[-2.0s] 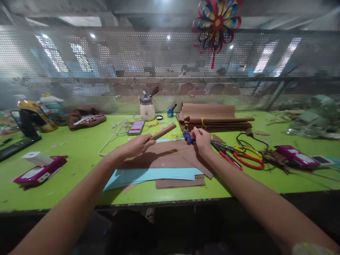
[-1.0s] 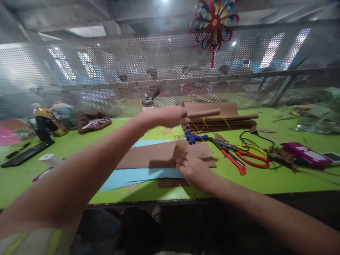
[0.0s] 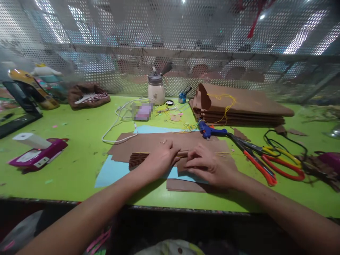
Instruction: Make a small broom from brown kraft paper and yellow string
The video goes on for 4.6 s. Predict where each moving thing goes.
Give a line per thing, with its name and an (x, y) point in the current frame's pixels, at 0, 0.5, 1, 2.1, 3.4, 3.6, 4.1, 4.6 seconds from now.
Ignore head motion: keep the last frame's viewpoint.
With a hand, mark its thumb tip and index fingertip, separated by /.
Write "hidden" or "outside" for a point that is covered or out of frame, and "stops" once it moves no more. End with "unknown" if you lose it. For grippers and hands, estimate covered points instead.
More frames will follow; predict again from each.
loose bunch of yellow strings: (224, 107) (224, 107) (224, 107) (224, 107) (233, 112) (223, 116) (210, 111) (183, 116)
right hand: (191, 169)/(186, 170) (205, 155)/(208, 162) (213, 158)/(216, 164) (194, 158)/(192, 160) (232, 105)/(234, 103) (228, 112)/(230, 110) (198, 100)/(199, 101) (174, 103)/(174, 101)

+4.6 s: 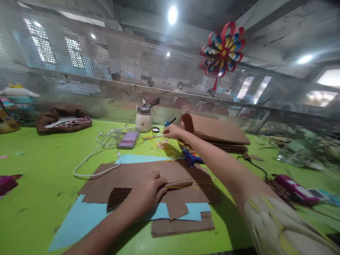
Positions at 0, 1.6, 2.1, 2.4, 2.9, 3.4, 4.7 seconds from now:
pleated brown paper broom with yellow string: (152, 191) (151, 188) (152, 189) (155, 190) (156, 193) (159, 196) (164, 192)
scissors with red and yellow handles: hidden (221, 135) (214, 149) stops
left hand: (167, 186)/(168, 188) (168, 185)/(169, 186) (169, 186)/(169, 185) (170, 188)/(170, 187) (169, 194)/(168, 189) (170, 196)/(172, 192) (169, 192)/(169, 192)
right hand: (163, 133)/(162, 131) (224, 141)/(222, 132) (226, 154)/(226, 157) (214, 165)/(212, 166) (188, 193)/(183, 189) (190, 198)/(184, 196) (195, 190)/(191, 188)

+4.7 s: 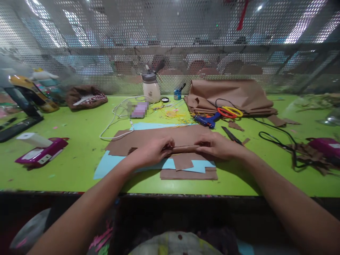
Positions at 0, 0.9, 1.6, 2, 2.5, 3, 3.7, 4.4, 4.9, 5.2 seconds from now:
pleated brown paper broom with yellow string: (167, 150) (167, 151) (167, 151) (166, 154) (164, 155) (162, 156) (163, 156) (163, 158) (164, 162) (163, 163)
small brown paper wrapping strip: (183, 161) (183, 161) (183, 161) (183, 161) (183, 161) (181, 163) (180, 153) (180, 155) (181, 158) (182, 160)
left hand: (172, 150)/(172, 150) (170, 151)/(170, 151) (171, 153)/(172, 153) (172, 157)/(172, 158) (174, 157)/(172, 157) (171, 155)/(171, 159) (171, 155)/(170, 158) (175, 157)/(174, 156) (176, 163)/(177, 162) (176, 164)/(178, 164)
right hand: (198, 149)/(195, 149) (210, 150)/(210, 156) (214, 146)/(211, 148) (193, 157)/(191, 155) (191, 152)/(187, 153) (191, 167)/(189, 168) (186, 149)/(189, 153) (182, 146)/(181, 149) (187, 159)/(185, 158) (185, 161)/(183, 159)

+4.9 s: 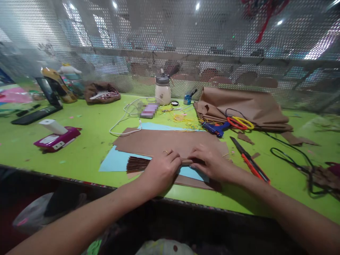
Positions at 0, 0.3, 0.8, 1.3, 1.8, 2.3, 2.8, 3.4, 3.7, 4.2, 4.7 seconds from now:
pleated brown paper broom with yellow string: (168, 164) (167, 165) (168, 164) (166, 160) (168, 155) (167, 151) (169, 150) (164, 129) (154, 119) (154, 115) (159, 114)
small brown paper wrapping strip: (186, 162) (186, 164) (185, 163) (184, 159) (185, 156) (183, 151) (181, 150) (177, 138) (171, 131) (174, 132) (175, 130)
left hand: (180, 166)/(181, 166) (180, 168)/(182, 168) (184, 162)/(181, 164) (181, 157)/(178, 159) (182, 157)/(179, 158) (177, 150)/(177, 151) (178, 148)/(176, 152) (179, 137)/(182, 138) (177, 124)/(179, 126) (178, 126)/(180, 125) (178, 128)/(179, 124)
right hand: (192, 164)/(190, 163) (190, 166)/(188, 164) (191, 164)/(191, 163) (190, 157)/(189, 157) (191, 152)/(190, 155) (190, 153)/(189, 155) (187, 152)/(188, 155) (184, 144)/(180, 142) (181, 142)/(174, 127) (184, 131)/(178, 137) (179, 137)/(173, 137)

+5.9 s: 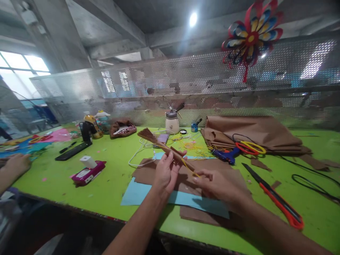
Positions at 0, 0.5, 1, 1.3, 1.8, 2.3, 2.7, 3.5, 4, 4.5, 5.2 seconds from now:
pleated brown paper broom with yellow string: (167, 150) (166, 150) (167, 149) (168, 147) (170, 136) (168, 136) (168, 132) (170, 134) (170, 133) (171, 132) (174, 138)
small brown paper wrapping strip: (183, 162) (181, 164) (185, 162) (187, 161) (185, 152) (187, 153) (191, 152) (189, 156) (187, 154) (188, 156) (188, 159)
left hand: (175, 152)/(175, 152) (172, 153)/(171, 153) (176, 152)/(174, 151) (177, 150)/(176, 149) (179, 141)/(178, 138) (180, 142)/(179, 140) (184, 142)/(181, 138) (186, 146)/(183, 141) (182, 145)/(181, 140) stops
right hand: (192, 178)/(192, 183) (204, 171)/(202, 175) (184, 186)/(181, 181) (183, 186)/(183, 190) (195, 186)/(196, 190) (192, 176)/(187, 168) (189, 175)/(192, 182) (193, 169)/(190, 173) (200, 168)/(195, 170) (206, 167)/(202, 172) (204, 165)/(200, 164)

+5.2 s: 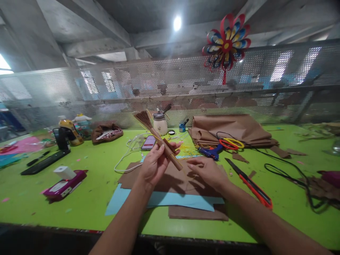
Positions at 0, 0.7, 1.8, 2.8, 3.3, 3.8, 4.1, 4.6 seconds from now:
pleated brown paper broom with yellow string: (159, 140) (160, 141) (170, 149) (184, 151) (185, 155) (186, 156) (192, 150) (196, 147)
small brown paper wrapping strip: (174, 160) (175, 160) (178, 174) (182, 178) (184, 183) (185, 182) (188, 174) (191, 169)
left hand: (166, 147)/(168, 143) (168, 148)/(169, 144) (176, 153)/(177, 151) (191, 163)/(191, 162) (187, 161)/(190, 163) (188, 159)/(195, 161) (191, 162)/(197, 169) (195, 169)/(194, 174)
right hand: (190, 164)/(186, 164) (186, 177)/(184, 181) (187, 197)/(182, 199) (180, 153)/(182, 154) (183, 147)/(181, 153) (185, 155)/(180, 157) (189, 149)/(188, 152) (192, 145)/(192, 147)

